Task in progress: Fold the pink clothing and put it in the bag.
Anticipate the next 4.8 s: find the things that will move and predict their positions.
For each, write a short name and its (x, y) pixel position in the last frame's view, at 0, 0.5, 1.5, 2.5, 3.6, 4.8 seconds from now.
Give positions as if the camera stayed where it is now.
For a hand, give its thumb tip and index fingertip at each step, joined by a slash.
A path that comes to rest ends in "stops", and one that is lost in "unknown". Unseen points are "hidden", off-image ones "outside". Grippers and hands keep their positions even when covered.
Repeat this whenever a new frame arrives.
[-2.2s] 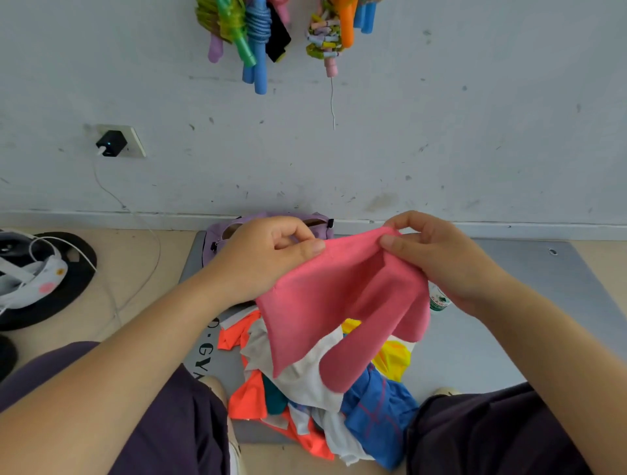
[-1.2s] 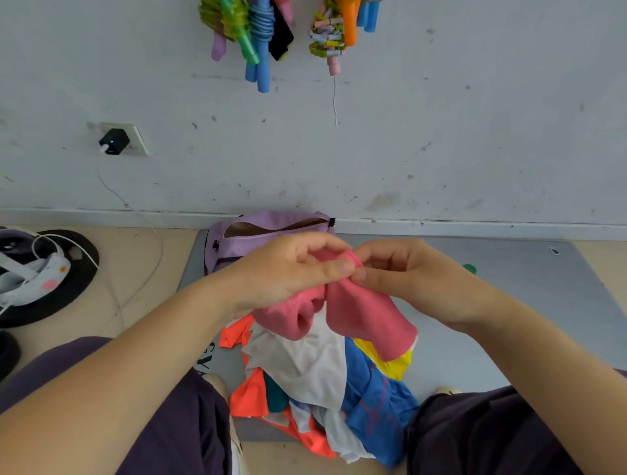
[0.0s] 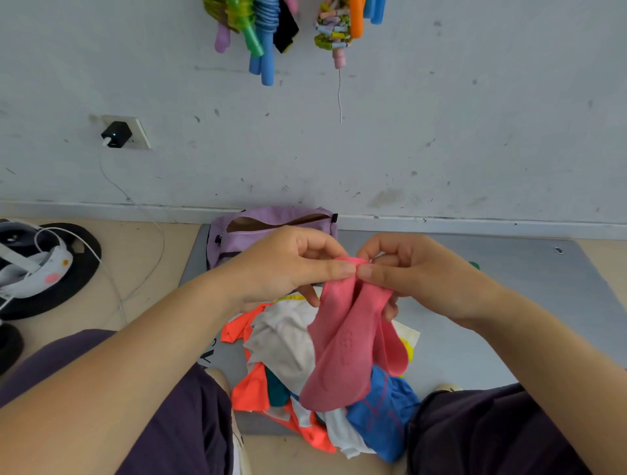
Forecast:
pink cloth: (351, 333) (331, 287) (358, 300) (347, 305) (327, 319) (323, 292)
left hand: (351, 269)/(352, 271) (333, 233)/(340, 235) (347, 245)/(359, 253) (322, 241)/(327, 243) (326, 259)/(340, 246) (303, 224)/(304, 224)
right hand: (358, 271)/(357, 272) (362, 262)/(353, 255) (358, 250)/(361, 250) (366, 295)/(365, 293) (342, 278)/(347, 277) (383, 290)/(386, 291)

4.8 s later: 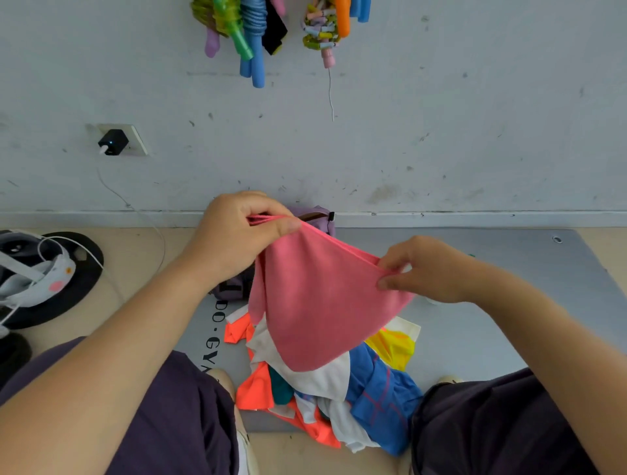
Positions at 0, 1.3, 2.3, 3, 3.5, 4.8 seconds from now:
pink cloth: (318, 289) (349, 264) (332, 301) (341, 291) (318, 290) (312, 316)
left hand: (296, 223)/(296, 223) (251, 216)/(244, 229) (319, 239)/(322, 238) (334, 231)/(347, 239) (302, 231)/(305, 233) (340, 252)/(335, 258)
right hand: (378, 284)/(381, 286) (424, 204)/(425, 224) (354, 262)/(342, 258) (353, 242)/(360, 244) (391, 240)/(390, 243) (354, 264)/(359, 246)

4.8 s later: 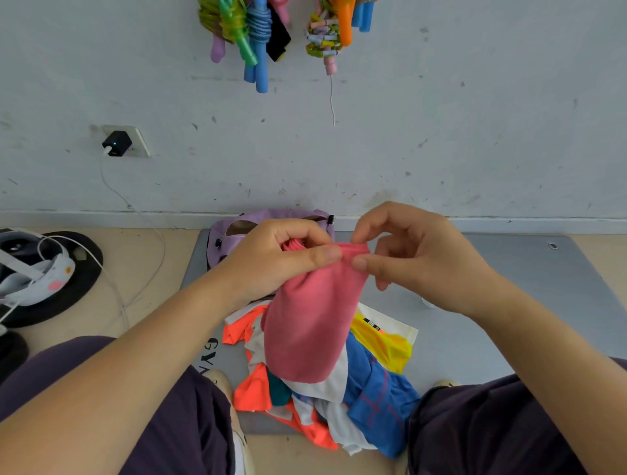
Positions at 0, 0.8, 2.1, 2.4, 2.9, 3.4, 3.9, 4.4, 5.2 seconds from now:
pink cloth: (313, 313) (317, 315) (339, 304) (317, 318) (330, 260) (330, 290) (359, 291) (340, 270) (334, 272)
left hand: (341, 252)/(336, 257) (343, 264)/(337, 265) (329, 246)/(331, 263) (341, 252)/(339, 260) (302, 225)/(305, 225) (309, 222)/(313, 233) (338, 257)/(349, 250) (299, 208)/(297, 197) (310, 238)/(304, 229)
right hand: (355, 263)/(360, 246) (351, 270)/(355, 259) (349, 260)/(350, 252) (342, 273)/(345, 268) (382, 251)/(388, 247) (378, 240)/(380, 245) (420, 177)/(372, 201) (378, 220)/(364, 211) (377, 241)/(378, 237)

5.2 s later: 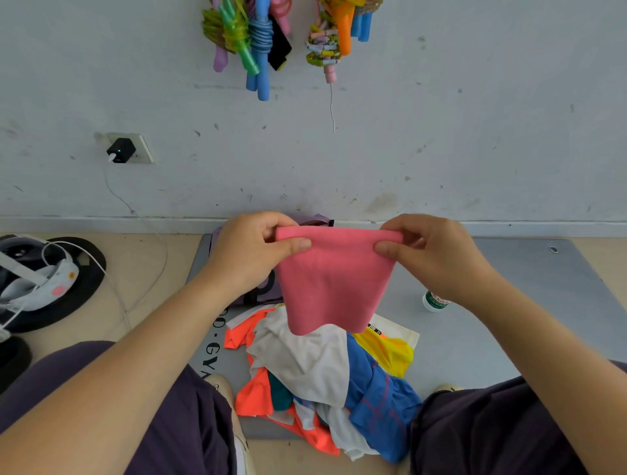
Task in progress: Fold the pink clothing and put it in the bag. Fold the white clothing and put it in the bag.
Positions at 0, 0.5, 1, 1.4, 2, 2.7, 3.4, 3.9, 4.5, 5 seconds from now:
pink cloth: (335, 276) (350, 297) (339, 267) (340, 261) (358, 235) (327, 213) (289, 223) (267, 225) (274, 256) (263, 258)
purple duffel bag: (263, 289) (263, 289) (263, 289) (263, 289) (263, 289) (263, 289) (263, 289) (244, 221) (252, 236) (254, 240)
left hand: (311, 242)/(306, 234) (335, 260)/(347, 247) (299, 219)/(284, 203) (313, 252)/(313, 228) (323, 229)/(320, 234) (314, 182)/(310, 182) (257, 246)/(245, 237) (252, 252)/(243, 248) (252, 274)/(257, 266) (254, 273)/(258, 264)
right hand: (376, 245)/(377, 241) (396, 203)/(385, 219) (377, 234)/(370, 215) (373, 245)/(374, 235) (377, 217)/(386, 229) (337, 200)/(317, 209) (291, 215)/(292, 217) (267, 217)/(267, 222) (274, 253)/(282, 248) (266, 259)/(273, 262)

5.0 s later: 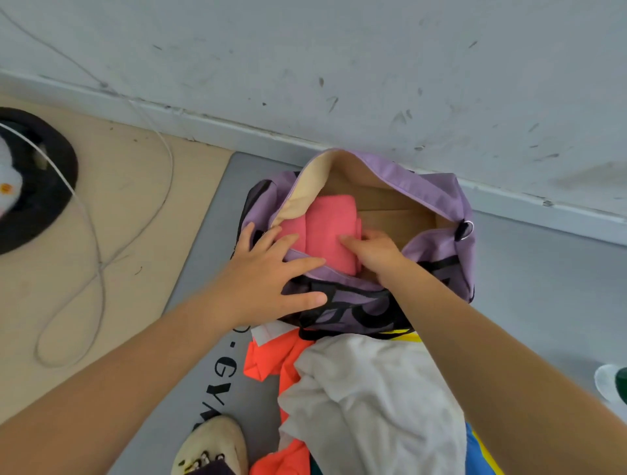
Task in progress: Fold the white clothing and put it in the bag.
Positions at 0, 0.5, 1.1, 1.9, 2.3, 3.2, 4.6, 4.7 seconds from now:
pink cloth: (331, 230) (344, 224) stops
white cloth: (372, 406) (372, 432) (401, 431) hidden outside hidden outside outside
purple duffel bag: (358, 260) (378, 278) stops
left hand: (322, 294)/(327, 254) (376, 335)/(350, 342) outside unknown
right hand: (338, 234)/(345, 236) (375, 375)/(385, 353) outside unknown

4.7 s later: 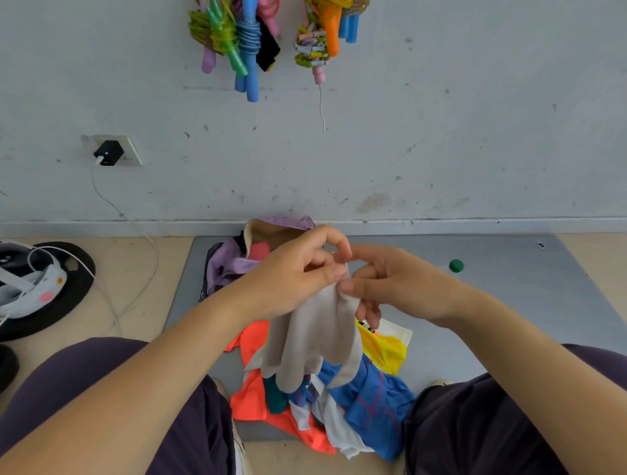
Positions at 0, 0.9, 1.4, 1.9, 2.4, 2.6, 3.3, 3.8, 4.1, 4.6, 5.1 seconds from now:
white cloth: (313, 331) (312, 307) (323, 297) (329, 300) (329, 304) (327, 296) (321, 320) (324, 296) (347, 344) (349, 313) (337, 335)
left hand: (343, 266)/(346, 258) (339, 258)/(332, 269) (320, 243)/(312, 253) (315, 238)/(305, 251) (321, 243)/(315, 254) (322, 246)/(319, 256) (314, 238)/(312, 248) (311, 229)/(315, 234) (341, 248)/(351, 255) (343, 255)/(356, 261) (348, 265)/(357, 262)
right hand: (340, 288)/(327, 261) (349, 273)/(332, 245) (389, 229)/(380, 219) (394, 222)/(389, 226) (384, 235)/(383, 239) (372, 249)/(360, 234) (361, 259)/(359, 260) (355, 290)/(357, 289) (344, 261)/(343, 264) (347, 262)/(368, 259) (354, 266)/(351, 254)

